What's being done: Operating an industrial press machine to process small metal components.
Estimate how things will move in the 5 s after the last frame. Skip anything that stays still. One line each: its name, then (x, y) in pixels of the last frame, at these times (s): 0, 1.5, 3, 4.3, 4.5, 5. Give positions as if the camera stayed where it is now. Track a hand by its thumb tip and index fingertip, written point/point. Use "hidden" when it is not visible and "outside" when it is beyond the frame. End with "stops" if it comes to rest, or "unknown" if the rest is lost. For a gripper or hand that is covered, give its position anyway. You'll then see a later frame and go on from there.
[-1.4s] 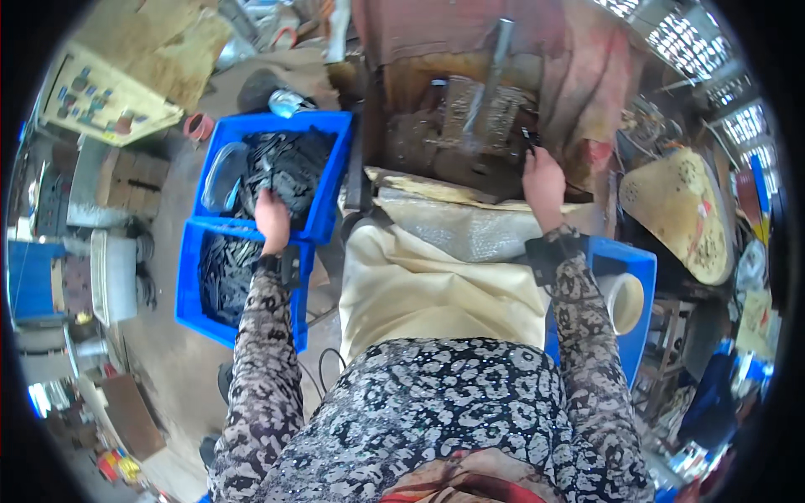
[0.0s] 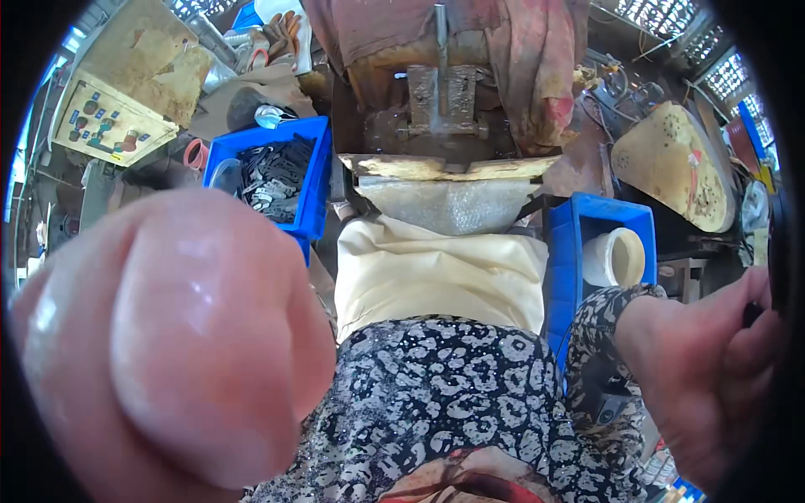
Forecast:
small bunch of dark metal strips: (752, 314) hidden (644, 185) (728, 278) (739, 303) hidden

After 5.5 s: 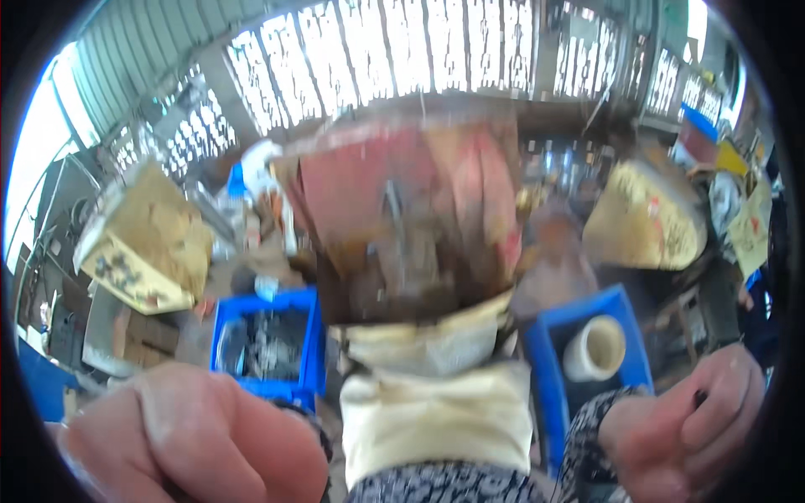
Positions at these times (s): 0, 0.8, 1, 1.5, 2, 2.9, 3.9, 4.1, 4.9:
small bunch of dark metal strips: (701, 399) (748, 337) (720, 333) (701, 332) (458, 260) (445, 282) (445, 283) (445, 283) (398, 175)
flat dark metal strip: hidden hidden hidden hidden (342, 272) (366, 292) stops
left hand: outside (182, 332)/(174, 351) (259, 327)/(262, 320) (277, 357)/(280, 335) (352, 293)/(351, 283) (370, 305)/(370, 306) (370, 302)/(369, 305) (370, 302)/(369, 305) (374, 304)/(376, 306)

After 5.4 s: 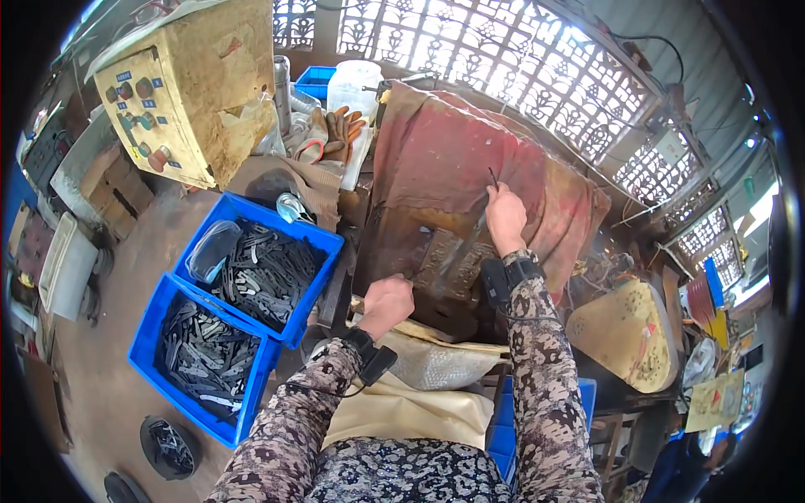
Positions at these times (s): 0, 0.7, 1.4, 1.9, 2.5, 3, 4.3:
hinged metal clamp plate with lever handle: (457, 258) (453, 257) (456, 300) (445, 314) (452, 259) stops
small bunch of dark metal strips: (493, 180) (494, 179) (464, 350) (440, 382) (483, 311) (487, 324) (505, 331)
flat dark metal strip: (409, 274) (419, 264) (430, 253) hidden hidden (436, 272) hidden
left hand: (408, 291)/(406, 295) (407, 289)/(405, 292) (410, 277)/(421, 265) (406, 286)/(405, 285) (450, 320)/(447, 318) (421, 285)/(433, 273) (331, 283)/(340, 269)
right hand: (491, 188)/(497, 189) (490, 187)/(494, 187) (462, 352)/(464, 340) (445, 389)/(442, 375) (477, 303)/(477, 297) (477, 337)/(470, 329) (485, 329)/(498, 312)

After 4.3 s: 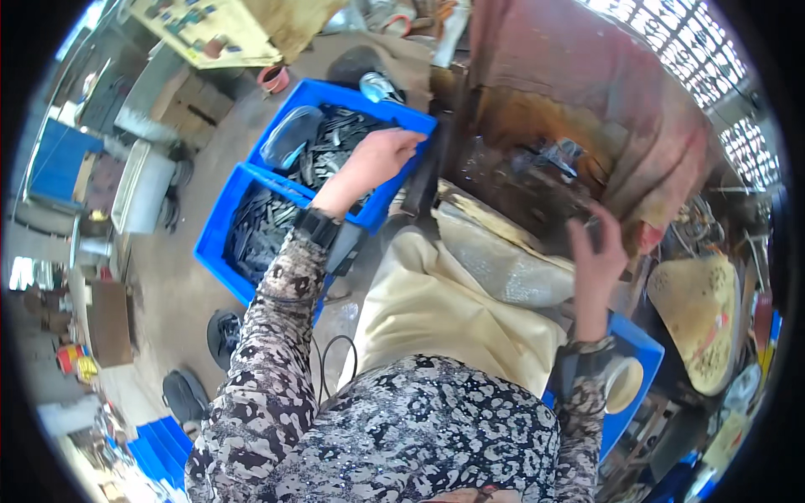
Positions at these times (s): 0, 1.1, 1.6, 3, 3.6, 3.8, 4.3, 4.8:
small bunch of dark metal strips: (594, 233) (588, 148) (578, 204) (571, 194) (577, 197) (580, 196) (578, 196) (573, 200)
left hand: (413, 154)/(423, 140) (356, 213)/(362, 206) (306, 238)/(310, 232) (487, 153)/(491, 151) (478, 165)/(497, 139) (477, 167)/(499, 148) (479, 166)/(492, 161) (482, 163)/(493, 161)
right hand: (573, 225)/(589, 209) (582, 151)/(588, 149) (573, 205)/(580, 197) (567, 204)/(573, 210) (568, 204)/(569, 210) (570, 203)/(574, 203) stops

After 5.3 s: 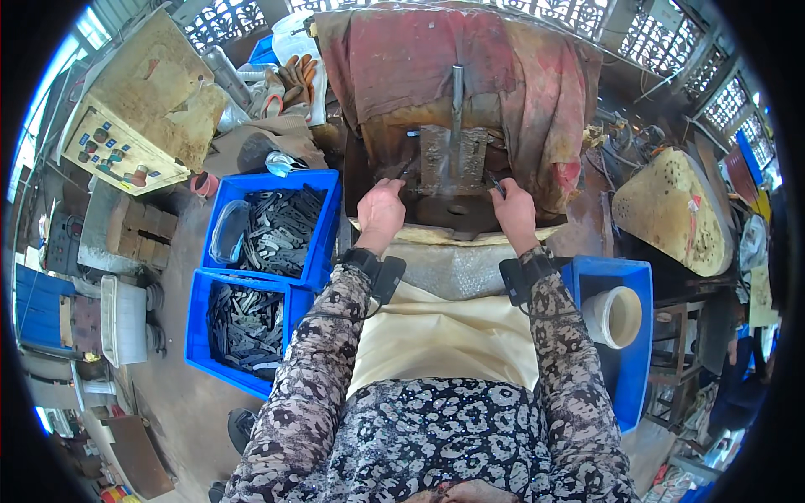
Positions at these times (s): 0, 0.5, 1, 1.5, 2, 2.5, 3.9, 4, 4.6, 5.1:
small bunch of dark metal strips: (497, 185) (499, 187) (498, 188) (498, 188) (501, 186) (469, 73) (460, 60) stops
right hand: (494, 191)/(502, 189) (495, 191)/(503, 189) (494, 191)/(503, 190) (494, 191)/(502, 189) (496, 188)/(504, 187) (462, 76)/(477, 71) (454, 69)/(464, 66) stops

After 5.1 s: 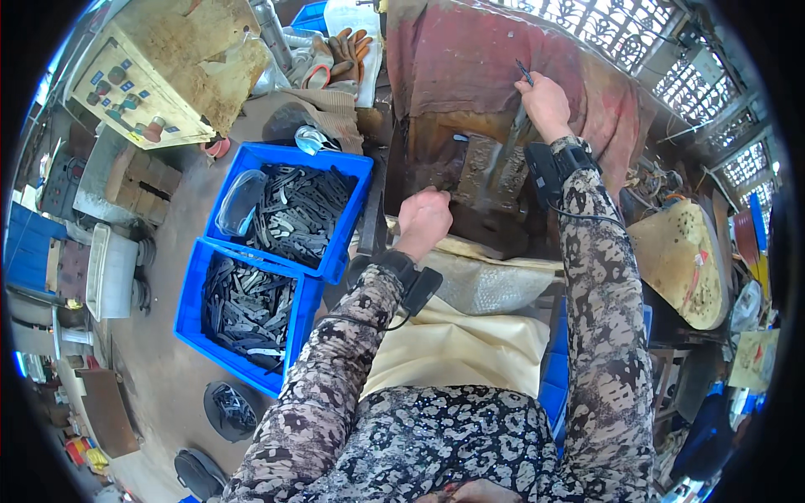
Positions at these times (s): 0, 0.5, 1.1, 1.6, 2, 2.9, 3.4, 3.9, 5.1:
hinged metal clamp plate with lever handle: (497, 166) (496, 166) (502, 215) (497, 230) (494, 231) (494, 231) (494, 231) (494, 231) (503, 212)
small bunch of dark metal strips: (525, 74) (524, 73) (518, 269) (496, 305) (528, 268) (540, 207) stops
flat dark metal strip: hidden hidden (450, 156) (457, 194) hidden hidden (462, 176) (481, 196) hidden
left hand: (440, 207)/(444, 204) (440, 207)/(443, 203) (435, 183)/(445, 172) (443, 195)/(441, 193) (444, 200)/(439, 200) (479, 234)/(493, 217) (450, 187)/(457, 178) (458, 196)/(478, 195) (507, 262)/(521, 248)
right hand: (518, 83)/(526, 84) (519, 81)/(526, 83) (504, 265)/(512, 255) (487, 306)/(494, 295) (513, 281)/(509, 276) (530, 215)/(530, 204) (542, 217)/(549, 206) stops

